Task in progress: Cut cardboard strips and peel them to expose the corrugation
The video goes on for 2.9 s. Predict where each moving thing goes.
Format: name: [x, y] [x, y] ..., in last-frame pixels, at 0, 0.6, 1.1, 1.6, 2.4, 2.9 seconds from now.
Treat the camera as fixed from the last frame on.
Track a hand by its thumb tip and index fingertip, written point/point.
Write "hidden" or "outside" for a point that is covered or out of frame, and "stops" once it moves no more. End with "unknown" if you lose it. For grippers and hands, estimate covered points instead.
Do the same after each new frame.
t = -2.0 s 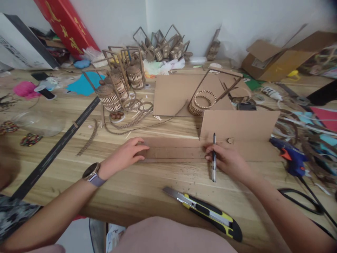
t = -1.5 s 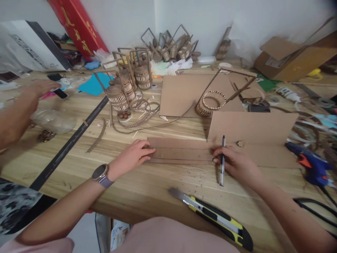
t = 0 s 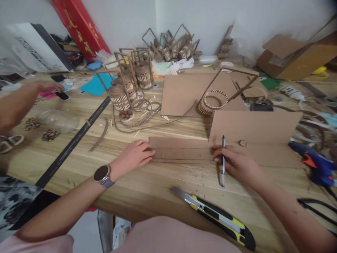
black and silver pen: [223, 161] [223, 160] [199, 164] [169, 164] [173, 165] [194, 160]
left hand: [151, 156]/[154, 154] [153, 151]/[174, 153] [152, 151]/[175, 154] [158, 154]/[174, 156] unknown
right hand: [216, 157]/[215, 160] [216, 157]/[215, 159] [186, 159]/[179, 158] [155, 161]/[151, 161] [157, 161]/[154, 162] [183, 158]/[181, 162]

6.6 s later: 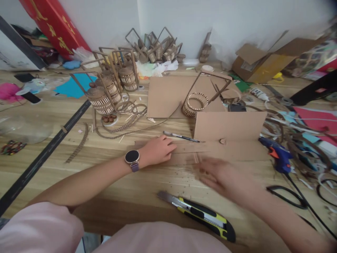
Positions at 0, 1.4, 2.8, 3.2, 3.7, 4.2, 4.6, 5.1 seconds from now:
black and silver pen: [182, 137] [182, 137] [185, 138] [182, 77] [149, 23] [163, 112] [156, 128] [156, 128]
yellow and black utility knife: [200, 214] [204, 152] [250, 161] [249, 162] [208, 178] [198, 172] [198, 171] [196, 164]
long narrow cardboard strip: [178, 147] [172, 139] [187, 153] [203, 76] [161, 1] [149, 117] [150, 122] [150, 122]
folded L-shaped cardboard sheet with a hole: [216, 138] [215, 139] [216, 150] [216, 150] [216, 150] [216, 150] [213, 150] [204, 148]
left hand: [170, 152]/[173, 150] [171, 169]/[164, 151] [175, 144]/[178, 142] [193, 80]/[190, 81] [149, 27]/[156, 50] [168, 116]/[165, 109] [161, 174]/[161, 149] [149, 170]/[151, 147]
right hand: [197, 174]/[194, 170] [203, 157]/[207, 153] [236, 162]/[240, 161] [236, 164]/[238, 163] [208, 180]/[202, 175] [203, 175]/[187, 165] [200, 174]/[187, 167] [190, 165]/[191, 169]

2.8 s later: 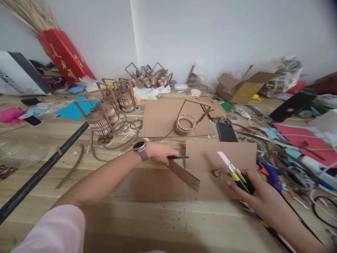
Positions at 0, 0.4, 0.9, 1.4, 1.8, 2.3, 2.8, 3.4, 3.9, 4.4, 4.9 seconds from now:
black and silver pen: [177, 157] [169, 106] [142, 70] [157, 132] [150, 148] stops
yellow and black utility knife: [240, 179] [239, 181] [204, 200] [193, 193] [192, 192] [188, 184] [200, 204] [201, 209] [204, 213] [188, 180] [203, 177]
long narrow cardboard strip: [180, 172] [186, 105] [150, 57] [144, 137] [145, 141] stops
folded L-shaped cardboard sheet with a hole: [209, 169] [209, 169] [209, 169] [209, 169] [206, 169] [197, 167] [195, 167] stops
left hand: [168, 163]/[172, 161] [178, 108]/[176, 108] [142, 73]/[148, 86] [161, 135]/[159, 129] [156, 197]/[155, 169] [143, 193]/[146, 167] [141, 191]/[144, 167] [141, 190]/[144, 166] [140, 186]/[143, 164] [176, 169]/[171, 147] [178, 172]/[173, 148]
right hand: [227, 182]/[232, 180] [227, 184]/[230, 182] [203, 202]/[197, 196] [198, 197]/[182, 186] [195, 196]/[182, 189] [183, 186]/[185, 190] [187, 181]/[187, 187] [192, 198]/[184, 180] [197, 205]/[186, 184] [186, 182]/[186, 181] [181, 183]/[182, 183]

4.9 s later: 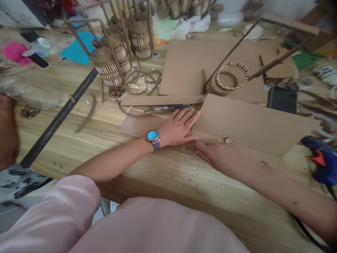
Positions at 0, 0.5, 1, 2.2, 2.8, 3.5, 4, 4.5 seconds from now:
yellow and black utility knife: [235, 152] [265, 154] [264, 153] [270, 160] [271, 161] [290, 167] [287, 168] [291, 171]
right hand: [200, 151]/[199, 150] [206, 149]/[199, 150] [206, 149]/[199, 149] [215, 153]/[202, 152] [220, 153]/[206, 153] [231, 157]/[212, 154] [218, 154]/[206, 152] [218, 155]/[211, 159]

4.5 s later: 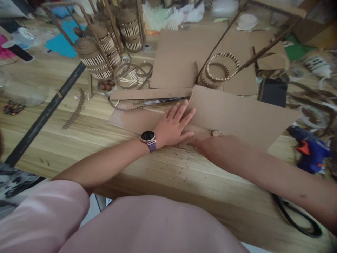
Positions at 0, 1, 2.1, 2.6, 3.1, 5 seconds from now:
yellow and black utility knife: [275, 160] [282, 166] [310, 175] [320, 179] [336, 185] outside
right hand: [208, 147]/[202, 151] [224, 153]/[209, 154] [243, 157]/[218, 154] [246, 159]/[223, 156] [256, 161]/[230, 156] [284, 174]/[255, 163]

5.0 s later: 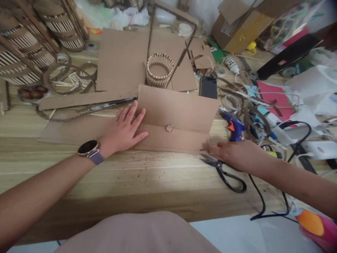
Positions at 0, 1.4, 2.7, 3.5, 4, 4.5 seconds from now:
yellow and black utility knife: [270, 153] hidden [222, 146] [275, 156] [285, 160] hidden
right hand: [222, 150]/[205, 146] [231, 151]/[232, 154] [181, 145]/[173, 147] [223, 151]/[208, 148] [226, 155]/[225, 156] unknown

